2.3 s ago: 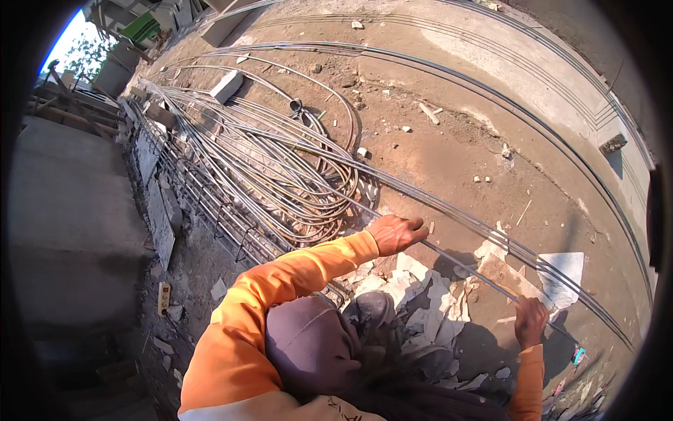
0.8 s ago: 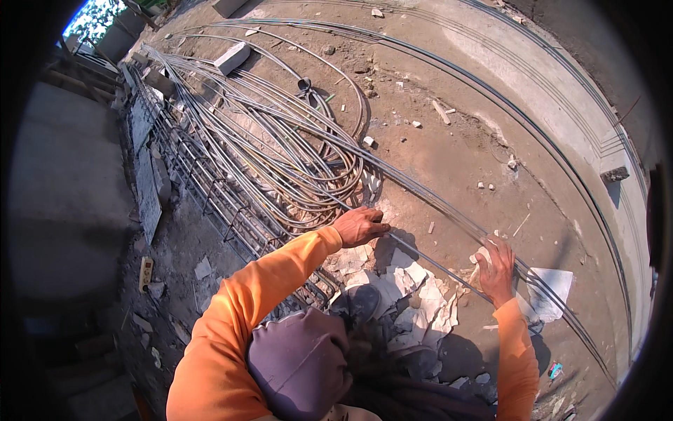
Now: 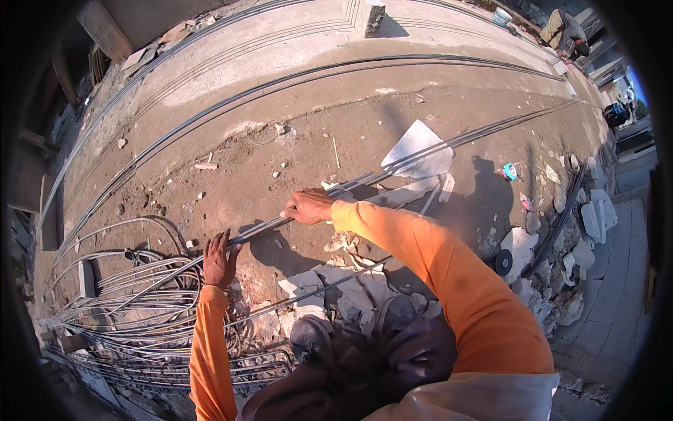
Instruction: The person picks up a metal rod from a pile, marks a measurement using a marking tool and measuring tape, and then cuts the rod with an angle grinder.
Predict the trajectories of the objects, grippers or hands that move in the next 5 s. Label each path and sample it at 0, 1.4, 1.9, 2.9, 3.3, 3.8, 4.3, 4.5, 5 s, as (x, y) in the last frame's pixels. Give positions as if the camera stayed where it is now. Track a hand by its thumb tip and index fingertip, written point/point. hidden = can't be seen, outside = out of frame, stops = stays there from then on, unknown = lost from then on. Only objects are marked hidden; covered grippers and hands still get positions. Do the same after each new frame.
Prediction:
bundle of long steel rods: (331, 193) (360, 162) (345, 170) (352, 201) (351, 210) (347, 222) (386, 221) (394, 222) (390, 239)
white concrete block: (420, 153) (420, 153) (417, 154) (420, 197) (406, 205) (406, 221) stops
short wooden plank: (402, 195) (528, 233) (557, 273) stops
left hand: (238, 246)/(226, 229) (215, 212)/(205, 232) (202, 206)/(190, 237) (226, 237)/(217, 261) (231, 249)/(224, 271) (239, 261)/(232, 282) (262, 276)/(247, 292) (254, 276)/(240, 291) (259, 285)/(246, 297)
right hand: (284, 215)/(289, 214) (535, 260)/(552, 257) (423, 175)/(442, 151) (436, 184)/(454, 184) (405, 201)/(450, 190) (429, 190)/(452, 181) (442, 172)/(454, 185) (463, 170)/(473, 182) (454, 195)/(463, 207)

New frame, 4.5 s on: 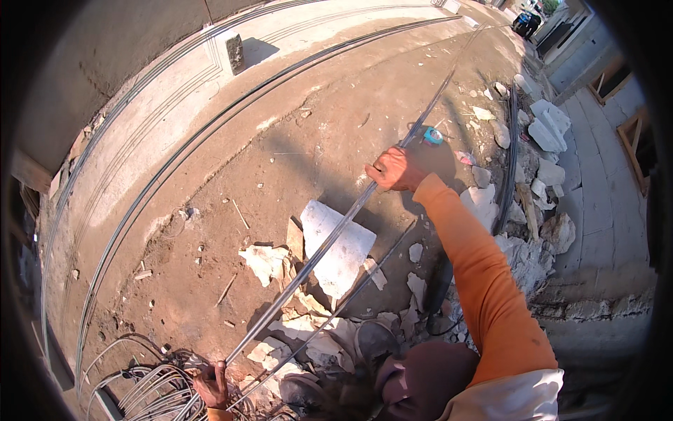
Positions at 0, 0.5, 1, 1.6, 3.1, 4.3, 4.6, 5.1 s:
bundle of long steel rods: (311, 265) (320, 279) (323, 277) (315, 269) (321, 250) (311, 264) (315, 269) (294, 279)
turquoise tape measure: (433, 136) (433, 136) (433, 136) (433, 136) (433, 136) (433, 136) (438, 135) (454, 142)
left hand: (219, 362)/(217, 378) (229, 367)/(226, 381) (218, 372)/(217, 380) (200, 371)/(194, 373) (218, 351)/(210, 368) (229, 334)/(227, 347) (232, 341)/(231, 350) (222, 343)/(223, 351)
right hand: (366, 170)/(387, 175) (375, 195)/(391, 202) (376, 196)/(394, 204) (372, 188)/(390, 197) (374, 165)/(385, 175) (436, 160)/(439, 156) (435, 141)/(445, 129) (447, 153)/(464, 139)

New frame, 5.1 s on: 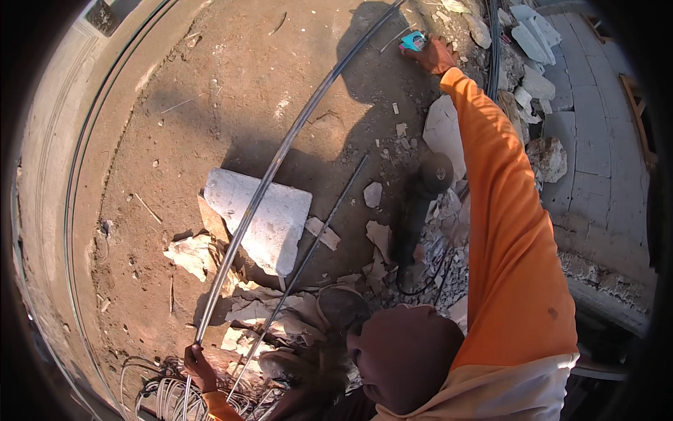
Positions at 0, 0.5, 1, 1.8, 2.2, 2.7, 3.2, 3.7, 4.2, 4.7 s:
bundle of long steel rods: (236, 242) (216, 240) (216, 263) (199, 329) (193, 333) (192, 332) (193, 335) stops
turquoise tape measure: (413, 41) (501, 199) hidden hidden hidden hidden hidden hidden hidden hidden
left hand: (193, 345)/(198, 349) (186, 343)/(190, 347) (191, 335)/(193, 335) (187, 395)/(194, 402) (180, 405)/(175, 396) (175, 405)/(169, 397) stops
right hand: (403, 54)/(427, 36) (489, 198)/(508, 198) (497, 164)/(512, 152) (198, 318)/(206, 310) (195, 323)/(204, 317) (186, 315)/(196, 307) (189, 322)/(196, 312) stops

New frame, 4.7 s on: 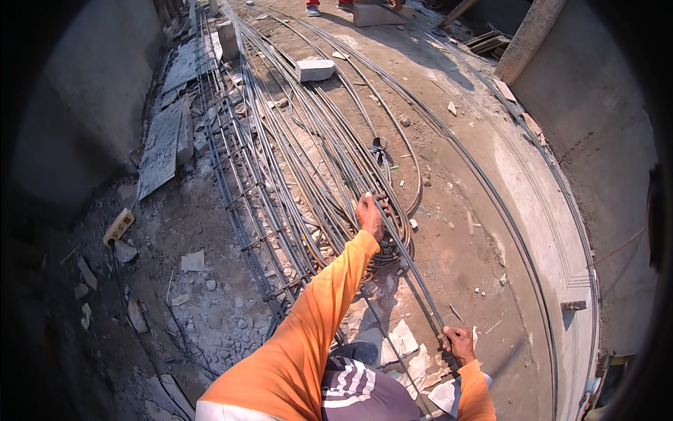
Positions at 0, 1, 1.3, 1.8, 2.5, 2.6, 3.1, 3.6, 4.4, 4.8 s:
bundle of long steel rods: (435, 320) (441, 327) (434, 327) (440, 342) (440, 342) (440, 342) (442, 342) (438, 341) (441, 341) (448, 345)
single steel rod: (389, 341) (389, 341) (389, 341) (381, 337) (414, 334) (412, 316) hidden hidden hidden hidden
left hand: (367, 192)/(375, 190) (373, 198)/(373, 202) (356, 228)/(342, 216) (335, 241)/(316, 235) (314, 176)/(308, 172) (324, 166)/(320, 170) (357, 180)/(335, 167) (352, 180)/(341, 181) (342, 175)/(353, 181) (354, 180)/(364, 180)
right hand: (445, 328)/(442, 336) (445, 335)/(444, 337) (445, 334)/(443, 335) (395, 370)/(401, 365) (433, 363)/(437, 360) (444, 363)/(448, 360) (453, 362)/(453, 361) (450, 364)/(449, 364) (456, 360)/(456, 359) (459, 361)/(460, 360)

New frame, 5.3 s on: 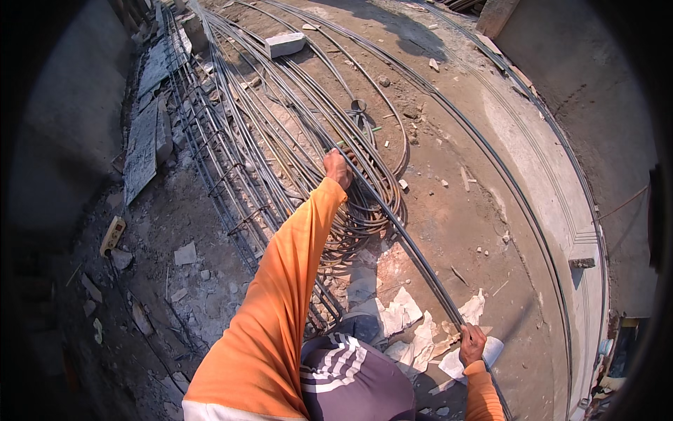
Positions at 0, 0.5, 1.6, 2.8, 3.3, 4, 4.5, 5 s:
bundle of long steel rods: (452, 310) (454, 312) (446, 310) (440, 318) (447, 312) (452, 317) (450, 317) (452, 323)
left hand: (334, 147)/(345, 146) (332, 146)/(345, 146) (329, 142)/(335, 146) (328, 132)/(322, 128) (436, 271)/(440, 262) (433, 294)/(436, 285) (429, 290)/(437, 277) (423, 283)/(440, 283)
right hand: (466, 328)/(467, 326) (467, 327)/(467, 326) (459, 326)/(461, 323) (447, 316)/(445, 324) (445, 310)/(444, 317) (443, 301)/(444, 306) (442, 308)/(446, 309) (449, 315)/(455, 317)

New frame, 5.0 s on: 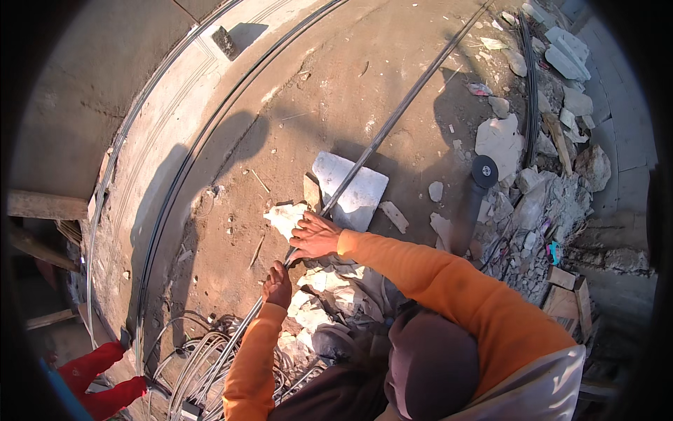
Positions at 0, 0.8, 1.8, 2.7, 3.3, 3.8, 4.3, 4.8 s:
bundle of long steel rods: (320, 217) (324, 209) (323, 210) (313, 229) (294, 252) stops
left hand: (281, 279)/(275, 261) (285, 271)/(279, 269) (281, 260)/(279, 266) (279, 265)/(281, 282) (277, 267)/(280, 279) (280, 266)/(282, 278) stops
right hand: (293, 261)/(299, 241) (292, 260)/(298, 239) (291, 247)/(299, 242) (293, 248)/(304, 244) (296, 240)/(303, 235) (298, 237)/(310, 229) stops

